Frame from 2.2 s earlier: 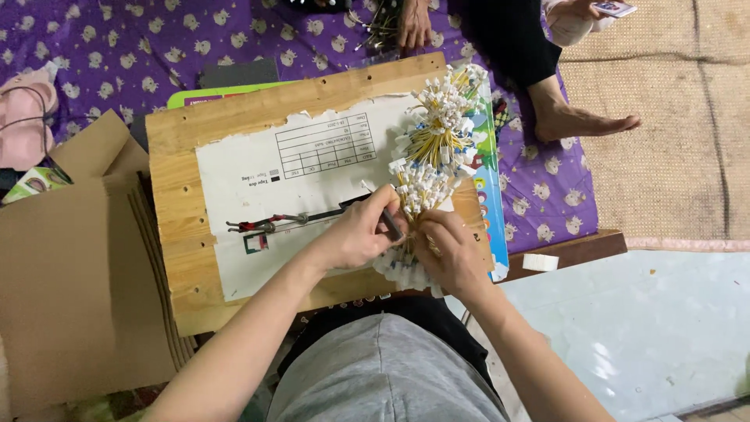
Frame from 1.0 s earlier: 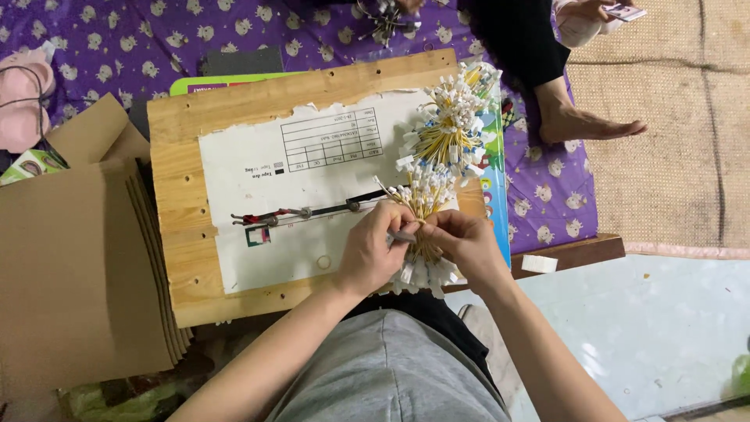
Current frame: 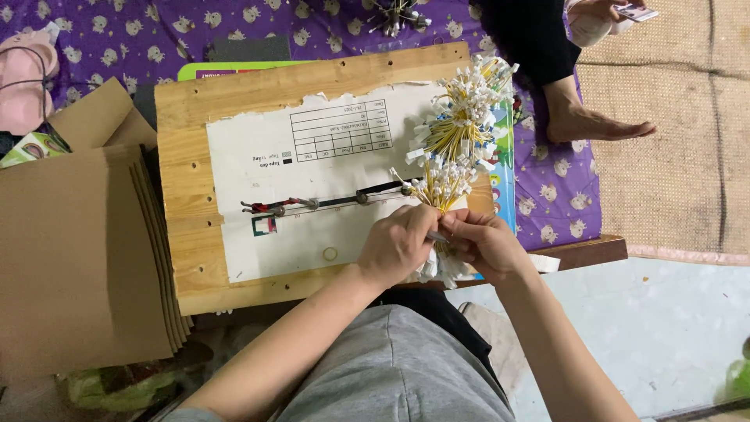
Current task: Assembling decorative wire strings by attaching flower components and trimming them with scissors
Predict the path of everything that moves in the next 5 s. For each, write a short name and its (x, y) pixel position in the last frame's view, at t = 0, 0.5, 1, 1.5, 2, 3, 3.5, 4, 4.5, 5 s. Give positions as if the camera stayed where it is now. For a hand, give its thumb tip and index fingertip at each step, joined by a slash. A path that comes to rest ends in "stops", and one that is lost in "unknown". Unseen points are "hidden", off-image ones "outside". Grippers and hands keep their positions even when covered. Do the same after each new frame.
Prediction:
bundle of yellow wires with white connectors: (442, 213) (442, 215) (435, 212) (425, 208) (461, 214) (353, 145) (348, 130) stops
small gray foam strip: (436, 237) (426, 231) (390, 241) (383, 228) (431, 254) (212, 166) (174, 171) (195, 212) (271, 222) (260, 218)
single yellow wire with connectors: hidden hidden hidden hidden hidden hidden (232, 177) (247, 215) (256, 216) (263, 210)
yellow rubber band: (443, 211) (441, 211) (335, 129) (335, 129) (335, 129) hidden hidden hidden hidden hidden
left hand: (433, 229)/(426, 232) (436, 230)/(427, 228) (403, 234)/(388, 238) (388, 235)/(371, 229) (439, 261)/(422, 251) (233, 182)/(214, 172) (215, 197)/(172, 185) (220, 221)/(193, 214) (264, 229)/(264, 231) (257, 218)/(257, 227)
right hand: (445, 220)/(448, 226) (442, 218)/(439, 219) (460, 205)/(486, 208) (397, 227)/(434, 221) (450, 246)/(458, 234) (332, 124)/(328, 120) (260, 184)/(257, 176) (266, 217)/(269, 206) (263, 215)/(265, 201) (269, 215)/(270, 205)

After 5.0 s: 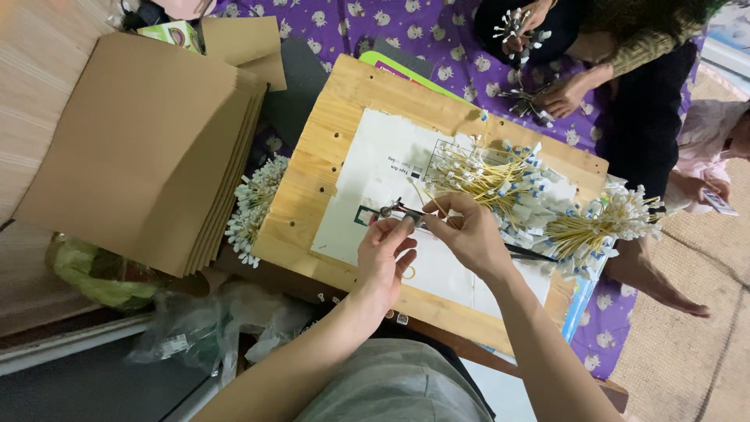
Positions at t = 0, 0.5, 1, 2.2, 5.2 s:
gray pre-cut foam sheet: (401, 57) (401, 57) (401, 57) (401, 57) outside
small gray foam strip: (412, 219) (416, 217) (425, 222) (495, 81) (402, 107)
single yellow wire with connectors: (420, 215) (428, 216) (437, 223) (520, 97) (421, 111)
single yellow wire with connectors: (438, 204) (451, 193) (463, 202) (567, 249) hidden
left hand: (412, 219)/(400, 224) (400, 205)/(412, 226) (425, 237)/(424, 205) (501, 78)/(505, 68) outside
right hand: (424, 222)/(427, 213) (438, 216)/(442, 210) (444, 224)/(451, 222) (569, 242)/(552, 229) unknown

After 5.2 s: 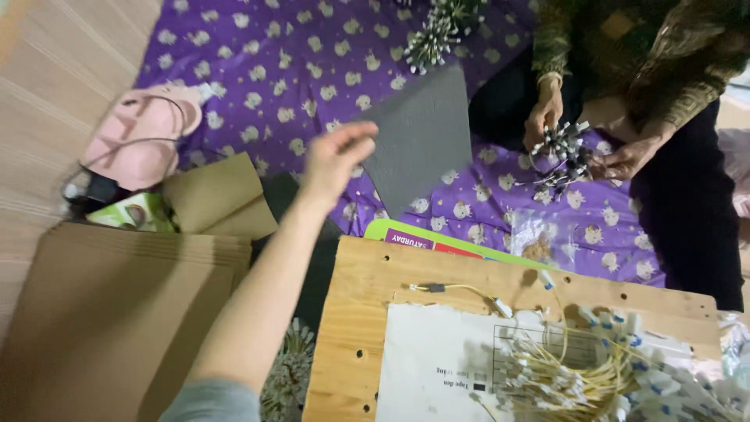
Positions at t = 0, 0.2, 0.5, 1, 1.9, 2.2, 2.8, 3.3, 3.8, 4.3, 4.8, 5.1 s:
gray pre-cut foam sheet: (418, 135) (386, 82) outside hidden outside outside outside outside stops
small gray foam strip: hidden hidden hidden hidden hidden hidden (427, 411) outside outside outside outside outside
left hand: (373, 147)/(373, 129) (309, 161)/(256, 52) outside unknown

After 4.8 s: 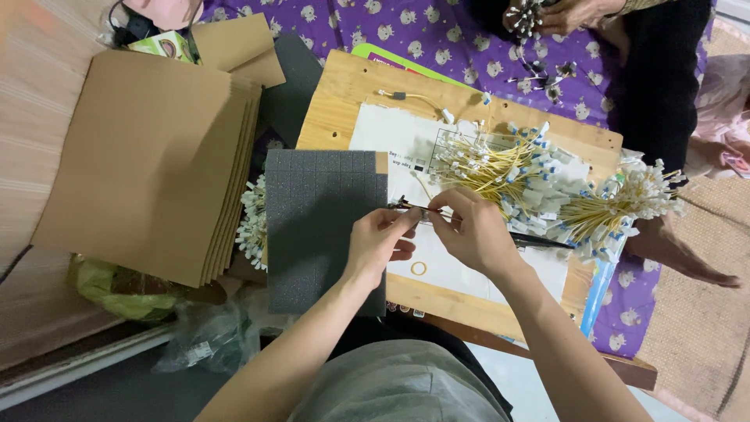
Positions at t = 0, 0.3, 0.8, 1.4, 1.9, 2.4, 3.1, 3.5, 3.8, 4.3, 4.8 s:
single yellow wire with connectors: (427, 210) (436, 214) (437, 218) (440, 210) (413, 117) stops
small gray foam strip: (420, 215) (426, 208) (430, 219) (433, 209) (394, 123) stops
single yellow wire with connectors: hidden hidden hidden hidden hidden (589, 135) (404, 201) (416, 207) (422, 207) stops
small gray foam strip: hidden hidden hidden hidden hidden hidden (363, 174) (401, 219) (413, 219) (418, 215) (419, 210)
left hand: (419, 213)/(412, 225) (398, 196)/(430, 217) (421, 219)/(427, 191) (432, 206)/(427, 182) (386, 166)/(398, 157) (377, 199)/(381, 180) (361, 189)/(349, 185) (397, 231)/(396, 224) (412, 229)/(408, 227) (417, 220)/(413, 221) (420, 213)/(421, 236)
right hand: (432, 215)/(432, 209) (439, 219)/(442, 218) (445, 226)/(444, 229) (463, 217)/(460, 211) (502, 166)/(501, 158) (571, 149)/(579, 144) (416, 207)/(414, 201) (430, 214)/(432, 209) (426, 215)/(432, 205) (434, 218)/(434, 209) (431, 210)/(435, 203)

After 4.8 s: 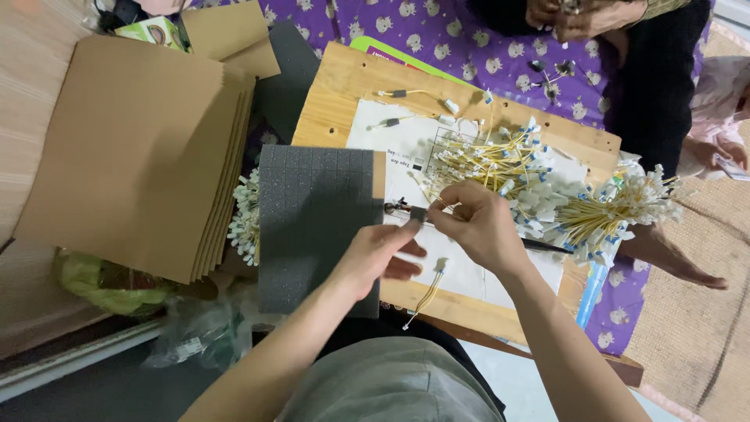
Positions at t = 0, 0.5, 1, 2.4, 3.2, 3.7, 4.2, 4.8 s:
single yellow wire with connectors: (427, 212) (445, 212) (442, 210) (399, 127) stops
small gray foam strip: (417, 215) (433, 225) (431, 216) (378, 136) stops
single yellow wire with connectors: hidden hidden hidden (419, 213) (422, 210) (430, 217) (436, 217) (438, 229)
small gray foam strip: hidden hidden hidden hidden (416, 218) (418, 203) (429, 217) (428, 232)
left hand: (418, 218)/(418, 240) (428, 213)/(439, 203) (415, 205)/(423, 176) (383, 224)/(372, 209) (416, 223)/(406, 228) (389, 187)/(429, 216) (414, 216)/(413, 173) (422, 234)/(419, 177)
right hand: (430, 214)/(433, 207) (440, 220)/(447, 216) (443, 230)/(447, 224) (428, 222)/(422, 208) (429, 221)/(420, 208) (432, 224)/(433, 216) (446, 226)/(443, 221) (438, 238)/(439, 238)

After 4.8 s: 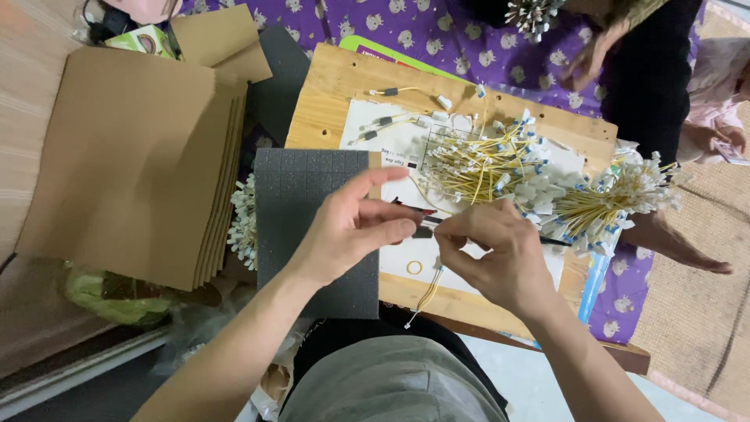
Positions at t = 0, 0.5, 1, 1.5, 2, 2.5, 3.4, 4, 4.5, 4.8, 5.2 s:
single yellow wire with connectors: (431, 229) (423, 241) (399, 121) (401, 122) (401, 122) (401, 122) (401, 122) (401, 122) hidden hidden hidden
small gray foam strip: (422, 232) (415, 242) (395, 181) (381, 135) stops
single yellow wire with connectors: (428, 292) (428, 292) (428, 292) (418, 253) (409, 216) (417, 213) (418, 218) (428, 226) (416, 139) (412, 107) (396, 119)
small gray foam strip: hidden hidden hidden hidden hidden (403, 225) (408, 220) (422, 224) (394, 150) (384, 124) (370, 134)
single yellow wire with connectors: hidden hidden hidden hidden hidden hidden hidden hidden hidden (517, 151) (537, 122)
left hand: (415, 235)/(411, 177) (421, 234)/(423, 193) (390, 147)/(394, 132) (375, 250)/(382, 227) (372, 253)/(373, 237) (403, 236)/(391, 236) (383, 202)/(417, 227) (397, 204)/(412, 176) (416, 173)/(421, 162) (382, 136)/(393, 119) (360, 280)/(371, 245)
right hand: (432, 238)/(432, 238) (426, 240)/(424, 242) (448, 262)/(447, 254) (431, 285)/(432, 281) (426, 221)/(424, 218) (429, 223)/(425, 213) (428, 220)/(427, 216) (438, 228)/(436, 229) (483, 199)/(474, 189) (511, 156)/(518, 156) (554, 157)/(554, 154)

